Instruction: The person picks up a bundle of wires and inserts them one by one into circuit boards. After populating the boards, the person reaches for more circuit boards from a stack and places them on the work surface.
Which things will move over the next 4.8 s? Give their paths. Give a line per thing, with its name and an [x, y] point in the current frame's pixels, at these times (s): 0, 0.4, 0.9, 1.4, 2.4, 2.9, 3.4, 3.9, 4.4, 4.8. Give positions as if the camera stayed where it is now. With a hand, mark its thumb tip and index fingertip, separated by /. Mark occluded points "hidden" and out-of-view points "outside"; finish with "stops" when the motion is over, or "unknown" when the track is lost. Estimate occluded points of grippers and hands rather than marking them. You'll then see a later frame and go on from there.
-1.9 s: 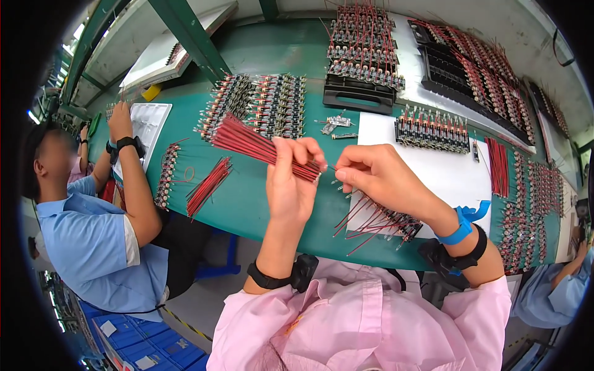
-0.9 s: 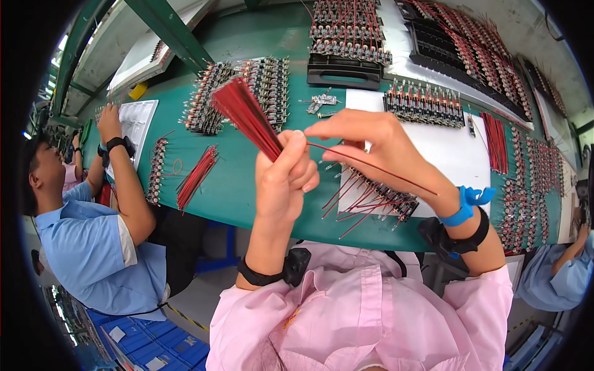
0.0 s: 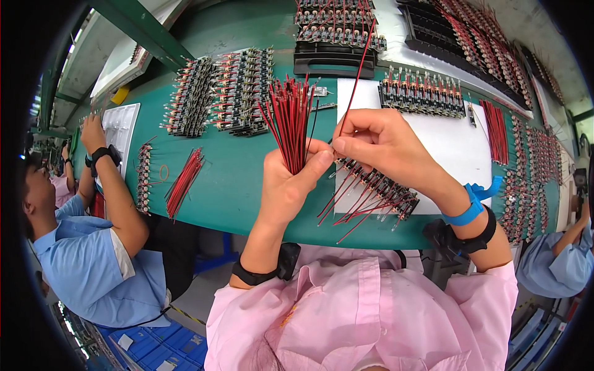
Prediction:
bundle of red wires: [291, 134] [301, 140] [272, 173] [283, 186] [280, 180] [275, 179] [277, 181] [276, 183] [282, 173] [321, 136]
single red wire: [357, 79] [362, 88] [387, 100] [382, 103] [383, 106] [383, 117] [386, 121] [387, 119] [388, 120] [375, 118]
left hand: [326, 153]/[328, 155] [335, 159]/[334, 161] [302, 175]/[309, 177] [305, 178]/[310, 177] [304, 175]/[308, 175] [302, 174]/[305, 175] [302, 175]/[305, 175] [302, 176]/[305, 176] [298, 172]/[303, 165] [318, 156]/[320, 147]
right hand: [337, 143]/[344, 149] [344, 157]/[350, 161] [366, 139]/[371, 142] [363, 140]/[370, 143] stops

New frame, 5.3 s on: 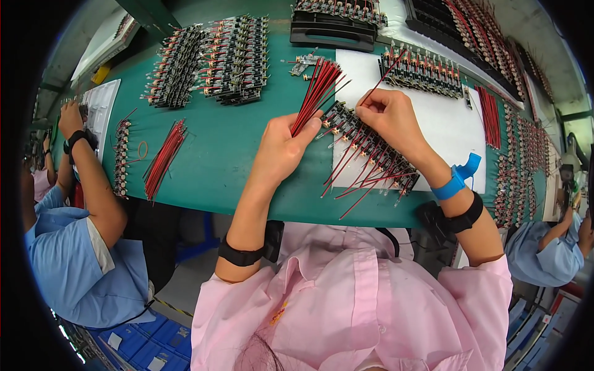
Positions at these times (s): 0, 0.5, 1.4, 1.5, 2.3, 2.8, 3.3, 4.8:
bundle of red wires: [314, 99] [316, 101] [320, 102] [321, 102] [323, 104] [326, 104] [324, 102] [252, 91]
single red wire: [381, 79] [380, 81] [377, 76] [378, 76] [380, 84] [380, 81] [372, 95] [322, 162]
left hand: [318, 121]/[318, 116] [318, 122]/[319, 117] [318, 125]/[316, 136] [318, 125]/[316, 136] [319, 127]/[322, 128] [321, 128]/[321, 124] [320, 127]/[323, 124] [268, 91]/[291, 103]
right hand: [360, 111]/[363, 112] [359, 111]/[361, 111] [360, 110]/[365, 110] [360, 109]/[364, 110] [362, 114]/[365, 113] [361, 112]/[366, 111] [361, 115]/[363, 110] [374, 111]/[368, 106]

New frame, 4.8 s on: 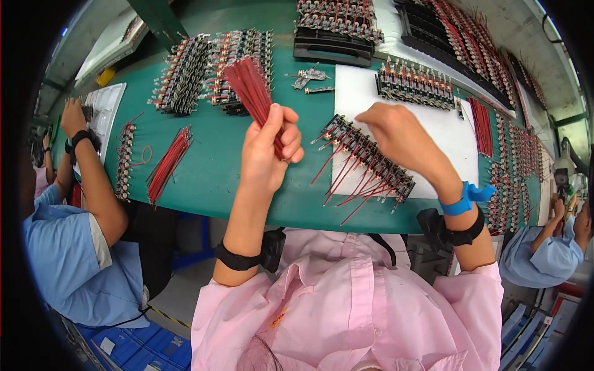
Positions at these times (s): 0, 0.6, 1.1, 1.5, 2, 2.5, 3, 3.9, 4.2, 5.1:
bundle of red wires: [257, 102] [258, 94] [256, 99] [276, 91] [274, 95] [284, 102] [282, 114] [287, 115] [289, 115] [293, 115]
single red wire: hidden hidden [287, 82] [319, 49] [325, 47] [331, 60] [361, 77] stops
left hand: [273, 103]/[293, 115] [273, 86]/[301, 77] [273, 87]/[300, 80] [307, 107]/[317, 114] [306, 112]/[310, 117] [306, 119]/[306, 121] [295, 126]/[300, 128] unknown
right hand: [370, 123]/[364, 118] [306, 109]/[311, 109] [312, 103]/[318, 109] [315, 93]/[321, 100] [313, 104]/[325, 109] [315, 116]/[321, 120] [347, 117]/[354, 120] stops

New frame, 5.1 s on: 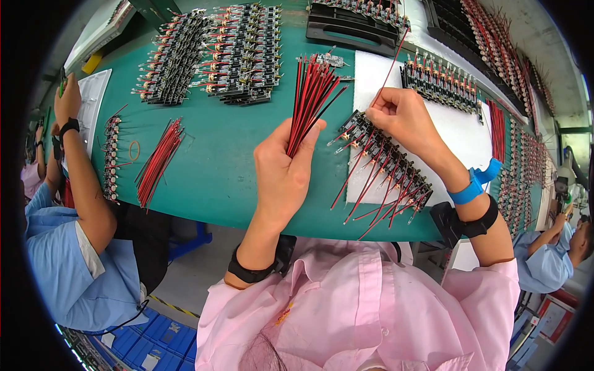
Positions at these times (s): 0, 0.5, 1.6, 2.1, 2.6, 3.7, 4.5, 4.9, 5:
bundle of red wires: [310, 108] [312, 108] [303, 107] [325, 101] [330, 100] [258, 117] [273, 136] [276, 135] [278, 134]
circuit board strip: [386, 158] [386, 158] [386, 158] [386, 158] [384, 154] [464, 58] [453, 22] stops
single red wire: [348, 179] [348, 179] [348, 179] [348, 179] [334, 169] hidden hidden hidden hidden
single red wire: [391, 68] [396, 73] hidden [341, 176] [338, 164] hidden hidden hidden hidden
right hand: [371, 112]/[378, 116] [370, 114]/[376, 117] [376, 123]/[374, 121] [413, 123]/[411, 119] [427, 203]/[417, 205] [479, 121]/[474, 126] [450, 38]/[449, 39] stops

